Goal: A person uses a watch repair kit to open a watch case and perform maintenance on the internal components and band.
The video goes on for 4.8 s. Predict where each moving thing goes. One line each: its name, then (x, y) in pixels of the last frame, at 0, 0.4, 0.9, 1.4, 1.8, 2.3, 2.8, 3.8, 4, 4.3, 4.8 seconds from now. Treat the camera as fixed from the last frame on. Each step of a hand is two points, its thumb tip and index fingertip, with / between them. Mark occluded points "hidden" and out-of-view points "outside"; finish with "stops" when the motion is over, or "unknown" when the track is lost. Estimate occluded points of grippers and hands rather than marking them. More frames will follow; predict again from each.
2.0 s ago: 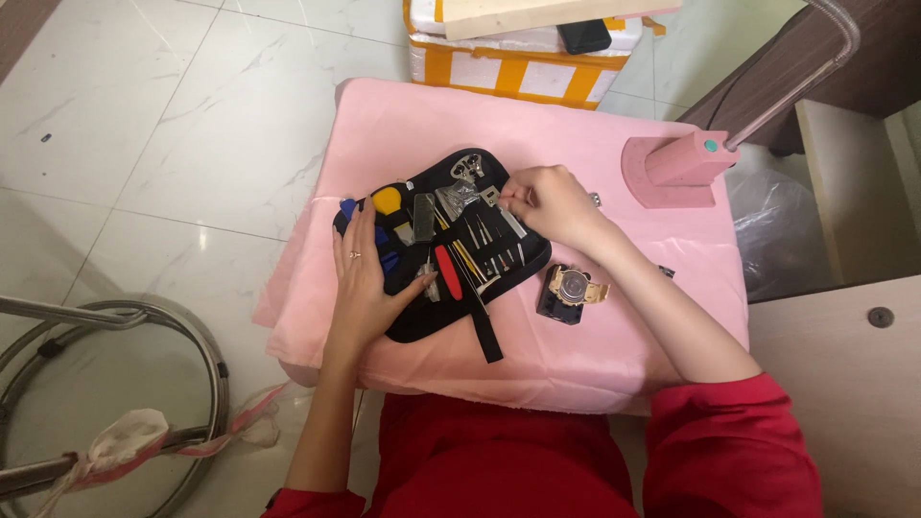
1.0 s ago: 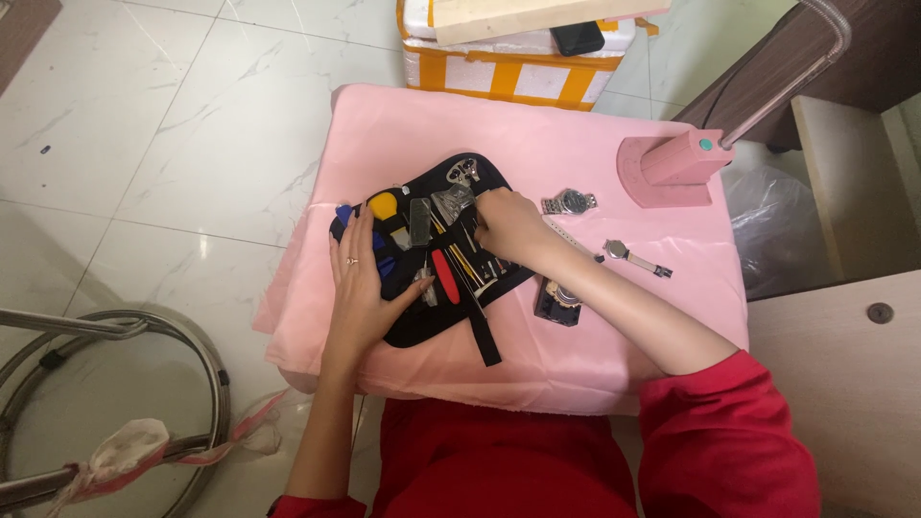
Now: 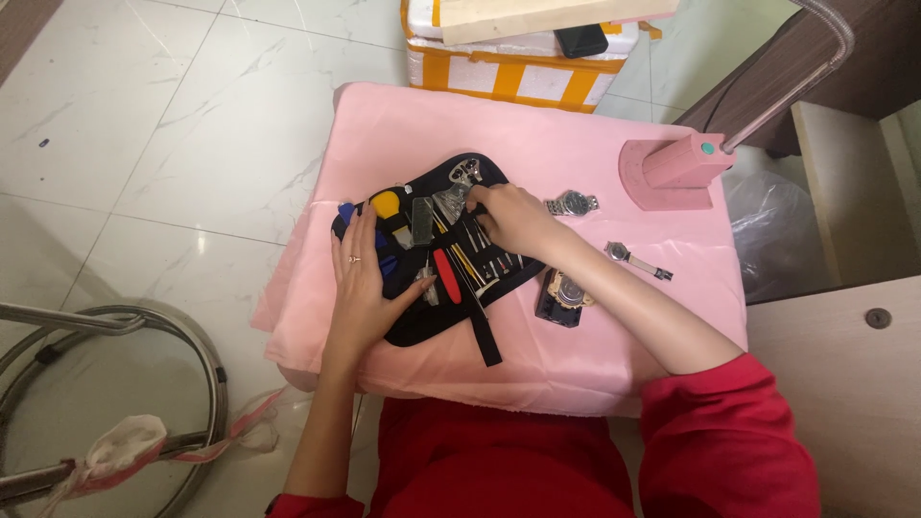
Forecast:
right hand: (485, 217)/(474, 208) (481, 222)/(476, 204) (474, 218)/(479, 206) (481, 242)/(485, 227) (479, 233)/(473, 223) (478, 239)/(474, 223) (473, 231)/(476, 228) (473, 217)/(480, 209) (467, 203)/(480, 200) (478, 229)/(481, 228) (477, 236)/(482, 237)

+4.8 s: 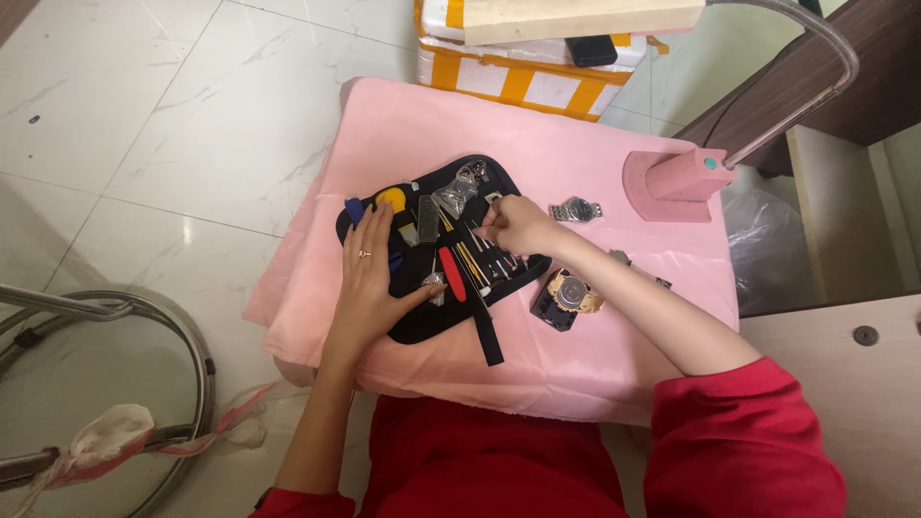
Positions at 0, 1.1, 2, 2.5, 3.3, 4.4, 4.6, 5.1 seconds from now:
thin silver precision screwdriver: hidden hidden hidden (483, 212) (492, 208) (476, 207) (476, 179) (584, 211)
left hand: (441, 289)/(391, 206) (444, 293)/(404, 206) (445, 295)/(403, 207) (445, 298)/(406, 209) (442, 298)/(409, 212) stops
right hand: (481, 236)/(486, 238) (469, 204)/(480, 205) (474, 208)/(480, 203) (476, 208)/(476, 208) (484, 196)/(484, 195) (461, 197)/(459, 195) (475, 162)/(468, 159) (569, 201)/(590, 187)

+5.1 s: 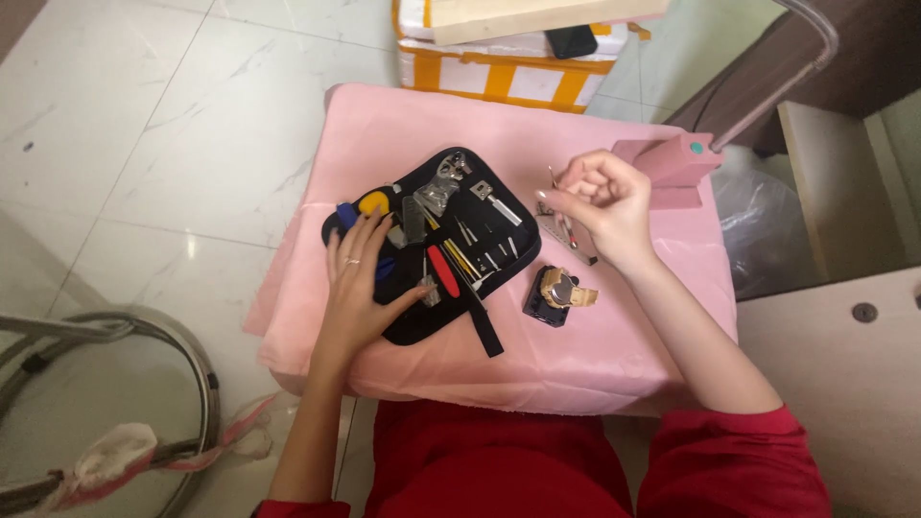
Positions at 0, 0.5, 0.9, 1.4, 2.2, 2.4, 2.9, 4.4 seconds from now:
gold watch: (563, 289) (563, 289) (558, 292) (556, 288) (539, 310) stops
black watch case holder: (547, 302) (547, 302) (544, 309) (541, 304) (520, 317) stops
thin silver precision screwdriver: (561, 206) (636, 272) (634, 264) (644, 261) (625, 319) (617, 313) (593, 289) (571, 288)
left hand: (433, 290)/(392, 219) (544, 328)/(533, 260) (569, 315)/(572, 267) (569, 319)/(555, 255) (546, 351)/(560, 313) stops
right hand: (546, 197)/(565, 181) (639, 247)/(634, 231) (622, 260)/(625, 235) (614, 255)/(608, 246) (617, 309)/(595, 300) (609, 292)/(600, 294) (575, 284)/(570, 291) (556, 291)/(557, 296)

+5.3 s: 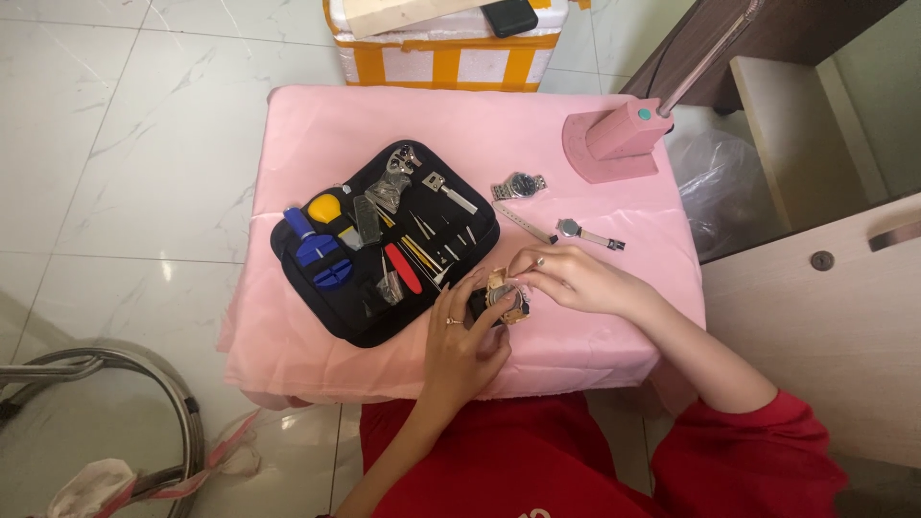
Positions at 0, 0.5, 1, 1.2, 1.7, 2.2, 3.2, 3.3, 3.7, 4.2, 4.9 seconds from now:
thin silver precision screwdriver: (527, 269) (602, 237) (636, 195) (628, 208) (559, 274) (546, 297) (543, 290) (543, 286) (540, 274) (527, 279) (518, 283)
left hand: (504, 329)/(514, 299) (502, 331)/(513, 298) (521, 336)/(511, 281) (518, 333)/(506, 280) (514, 338)/(517, 300) (508, 331)/(511, 298) stops
right hand: (513, 277)/(518, 285) (609, 223)/(585, 230) (642, 183)/(626, 189) (627, 196)/(614, 196) (564, 265)/(549, 269) (536, 289)/(528, 288) (531, 284)/(522, 291) (533, 283)/(528, 288) (535, 271)/(531, 279) (530, 277)/(541, 281) (537, 275)/(541, 282)

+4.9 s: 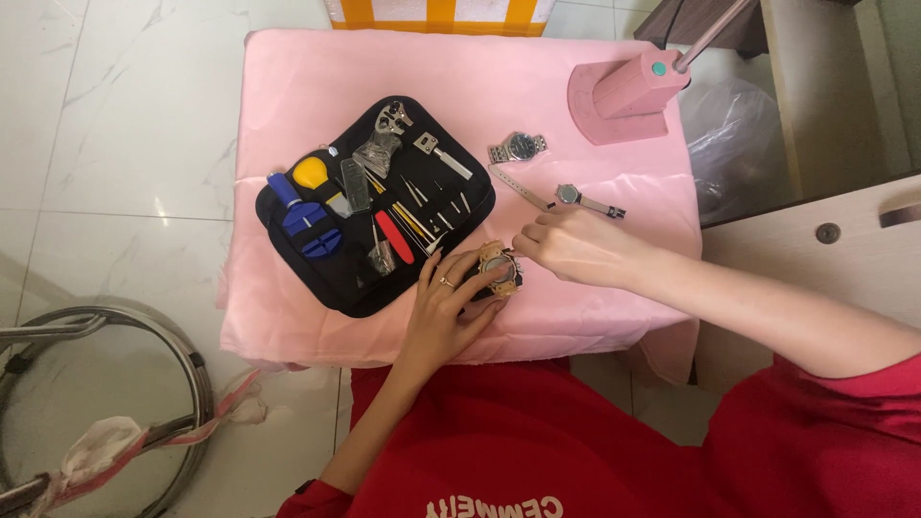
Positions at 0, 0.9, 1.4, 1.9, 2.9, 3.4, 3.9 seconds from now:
thin silver precision screwdriver: (517, 252) (550, 292) (551, 303) (537, 315) (525, 322) stops
left hand: (506, 304)/(506, 273) (504, 302)/(507, 273) (504, 305)/(507, 273) (500, 316)/(492, 277) (475, 350)/(494, 325) stops
right hand: (536, 244)/(540, 251) (555, 284)/(551, 291) (565, 294)/(561, 304) (554, 304)/(553, 314) (540, 314)/(541, 302) stops

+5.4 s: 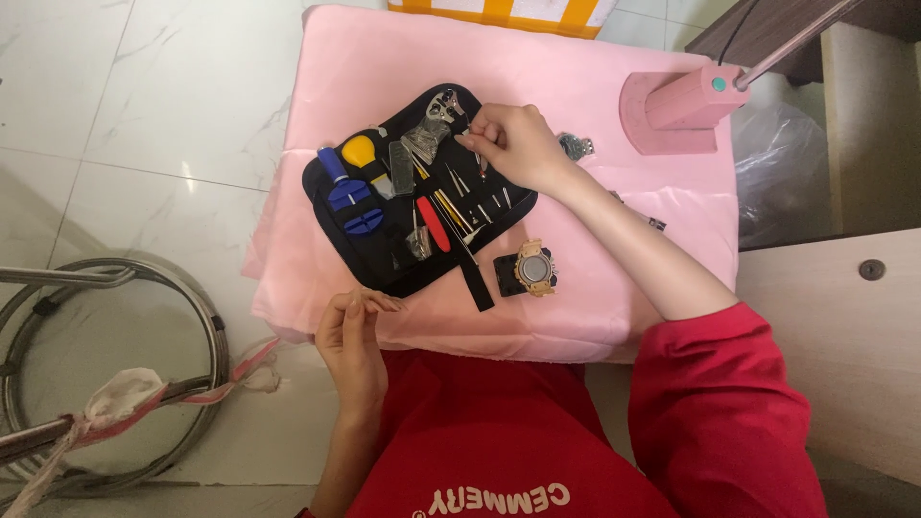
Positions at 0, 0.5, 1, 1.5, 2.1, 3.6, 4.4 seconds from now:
thin silver precision screwdriver: (478, 152) (471, 153) (559, 193) (537, 223) stops
small clear plastic box: (401, 167) (401, 167) (401, 167) (401, 167) (401, 167) (441, 169) (528, 111)
right hand: (466, 141)/(474, 143) (458, 126)/(481, 138) (554, 187)/(552, 185) (524, 178)/(528, 165) (459, 218)/(467, 211) (461, 163)/(451, 149) (547, 100)/(538, 99)

